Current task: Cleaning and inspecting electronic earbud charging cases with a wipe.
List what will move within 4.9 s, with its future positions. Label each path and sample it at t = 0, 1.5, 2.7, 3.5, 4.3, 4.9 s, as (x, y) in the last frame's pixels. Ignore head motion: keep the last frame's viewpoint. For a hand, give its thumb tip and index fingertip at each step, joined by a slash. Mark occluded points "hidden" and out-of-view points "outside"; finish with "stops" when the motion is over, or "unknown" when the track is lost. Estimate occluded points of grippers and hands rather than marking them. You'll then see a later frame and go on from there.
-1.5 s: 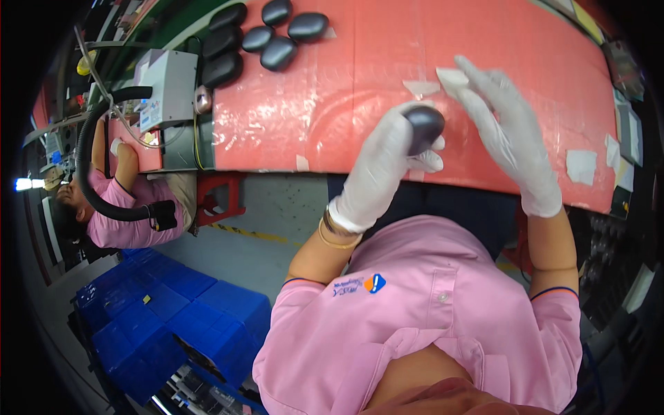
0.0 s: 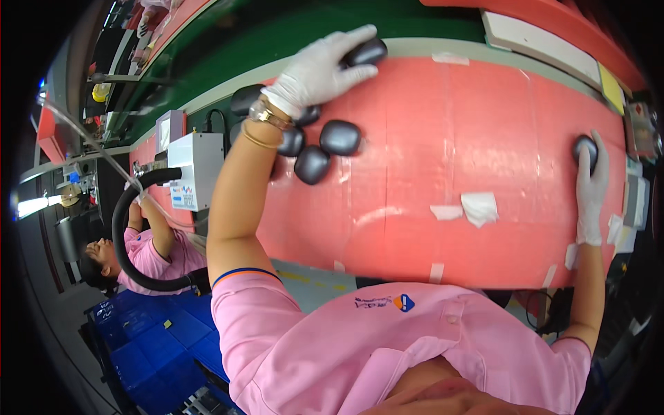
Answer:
dark grey earbud charging case: (365, 53) (448, 301) (260, 263) (272, 285) (445, 249) (439, 257)
small white wipe: (479, 207) (479, 207) (479, 207) (479, 207) (460, 218) (446, 226)
left hand: (359, 66)/(358, 28) (435, 310)/(435, 289) (266, 266)/(252, 252) (273, 300)/(266, 260) (448, 271)/(451, 232) (437, 263)/(453, 245)
right hand: (585, 149)/(591, 134) (457, 303)/(452, 285) (473, 243)/(463, 226) (527, 203)/(519, 181) (477, 252)/(463, 246) (462, 239)/(443, 224)

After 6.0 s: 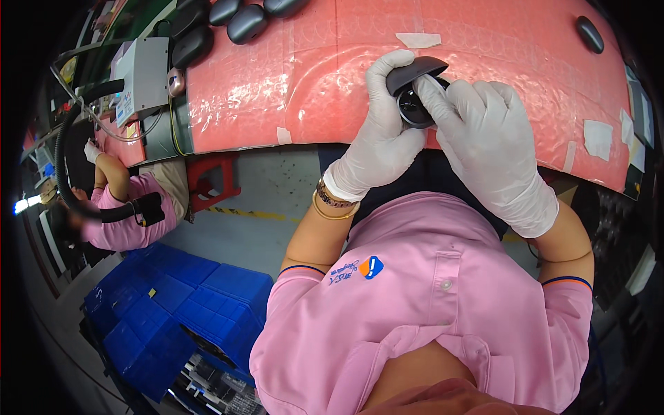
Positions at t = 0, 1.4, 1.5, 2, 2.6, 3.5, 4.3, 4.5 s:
small white wipe: hidden (451, 97) (454, 98) (461, 96) (455, 96) (446, 95) (483, 75) (489, 73)
left hand: (420, 136)/(410, 52) (422, 134)/(418, 65) (423, 131)/(415, 66) (421, 139)/(409, 56) (420, 135)/(415, 71) (421, 138)/(409, 64) (421, 144)/(413, 53) (422, 144)/(416, 55)
right hand: (452, 121)/(422, 83) (479, 120)/(455, 88) (482, 121)/(457, 90) (488, 121)/(461, 87) (449, 133)/(439, 94) (469, 114)/(452, 88) (493, 92)/(477, 67) (494, 93)/(482, 64)

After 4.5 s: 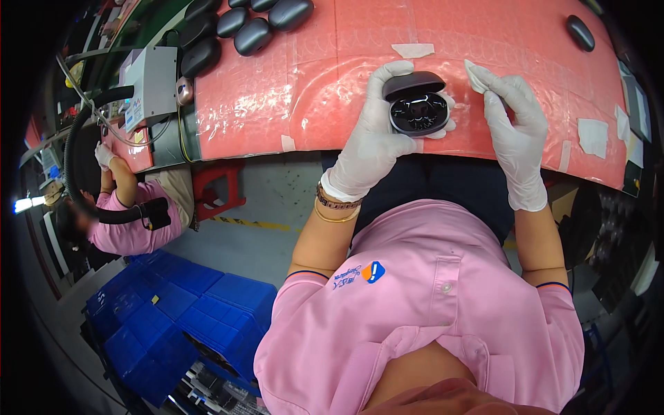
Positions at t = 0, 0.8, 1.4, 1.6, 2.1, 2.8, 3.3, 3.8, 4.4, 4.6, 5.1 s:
dark grey earbud charging case: (417, 104) (422, 108) (419, 102) (417, 105) (426, 111) (435, 116) (414, 104) stops
small white wipe: (475, 77) (459, 107) (409, 115) (420, 108) (448, 114) (457, 122) (474, 102) (429, 109) (420, 106) (434, 121) (471, 91)
left hand: (418, 147)/(409, 64) (420, 148)/(413, 73) (417, 143)/(413, 74) (417, 145)/(413, 73) (416, 151)/(424, 80) (413, 147)/(435, 88) (415, 153)/(408, 67) (417, 148)/(407, 69) (413, 150)/(410, 69) stops
right hand: (485, 96)/(471, 69) (482, 132)/(462, 98) (435, 144)/(413, 112) (438, 137)/(421, 107) (473, 135)/(457, 108) (470, 126)/(457, 123) (488, 115)/(466, 99) (457, 134)/(428, 103) (449, 130)/(420, 106) (465, 123)/(442, 114) (490, 104)/(466, 87)

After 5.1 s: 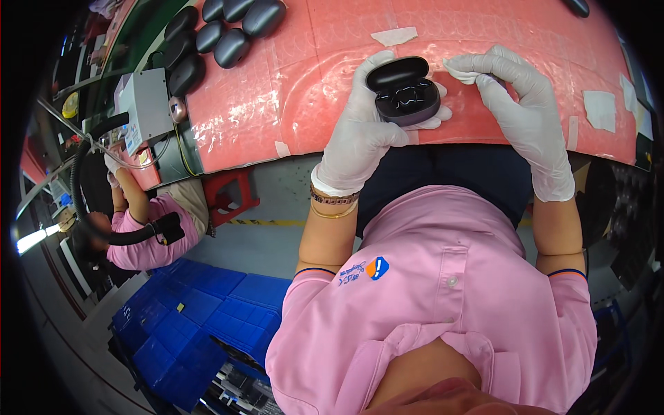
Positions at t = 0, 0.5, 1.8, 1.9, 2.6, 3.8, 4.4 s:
small white wipe: (461, 72) (408, 89) (491, 41) (490, 40) stops
left hand: (402, 144)/(397, 56) (410, 140)/(384, 57) (410, 149)/(395, 53) (410, 149)/(394, 53) (407, 147)/(395, 53) (412, 130)/(395, 59) (416, 131)/(385, 54)
right hand: (484, 83)/(455, 68) (444, 128)/(412, 86) (505, 59)/(486, 32) (504, 59)/(486, 32) (501, 57)/(481, 33) stops

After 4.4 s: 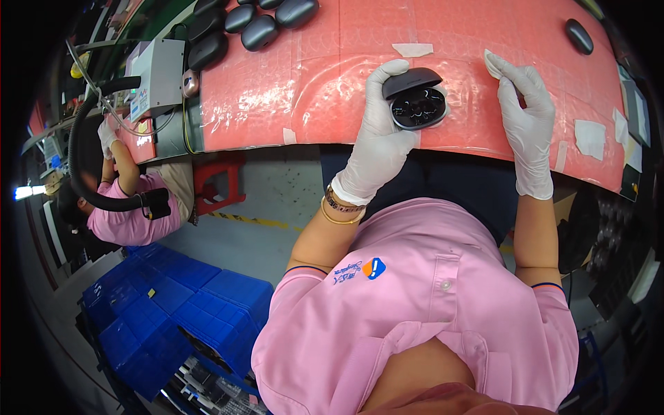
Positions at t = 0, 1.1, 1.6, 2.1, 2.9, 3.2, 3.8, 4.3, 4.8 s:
dark grey earbud charging case: (415, 99) (415, 105) (413, 99) (482, 17) hidden hidden hidden hidden hidden
dark grey earbud charging case: (297, 11) (297, 11) (297, 11) (297, 11) (297, 11) (297, 11) (361, 82) (422, 159) (425, 167)
small white wipe: (492, 64) (435, 96) (493, 71) (499, 82) stops
left hand: (418, 137)/(402, 63) (413, 139)/(400, 72) (420, 132)/(397, 65) (449, 45)/outside (433, 20)/outside (448, 14)/outside (335, 132)/(335, 88) (414, 185)/(406, 148) (415, 195)/(406, 163)
right hand: (502, 80)/(491, 56) (463, 123)/(441, 89) (502, 95)/(497, 72) (501, 27)/outside unknown

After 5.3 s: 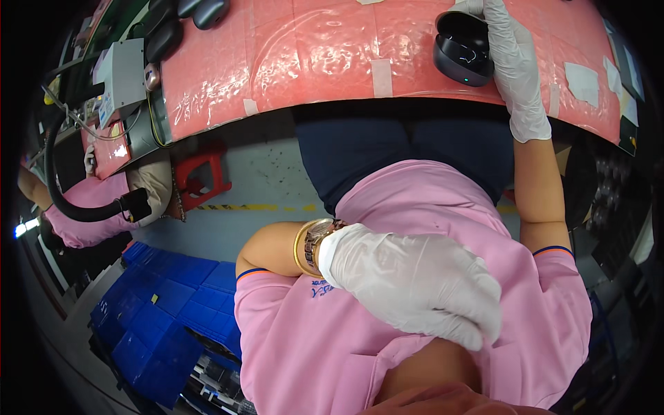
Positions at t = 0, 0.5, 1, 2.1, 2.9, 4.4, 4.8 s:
dark grey earbud charging case: (464, 49) (464, 48) (416, 50) (404, 54) (402, 58) (411, 67) (243, 160)
left hand: (460, 355)/(489, 334) outside (529, 391)/(530, 403) (564, 350)/(515, 393) (517, 392)/(525, 395) (423, 110)/(375, 16) (259, 183)/(236, 127)
right hand: outside/(456, 18) (493, 0)/(459, 20) outside/(402, 21) (407, 10)/(391, 21) (404, 14)/(389, 26) (412, 51)/(406, 34) (419, 57)/(411, 51)

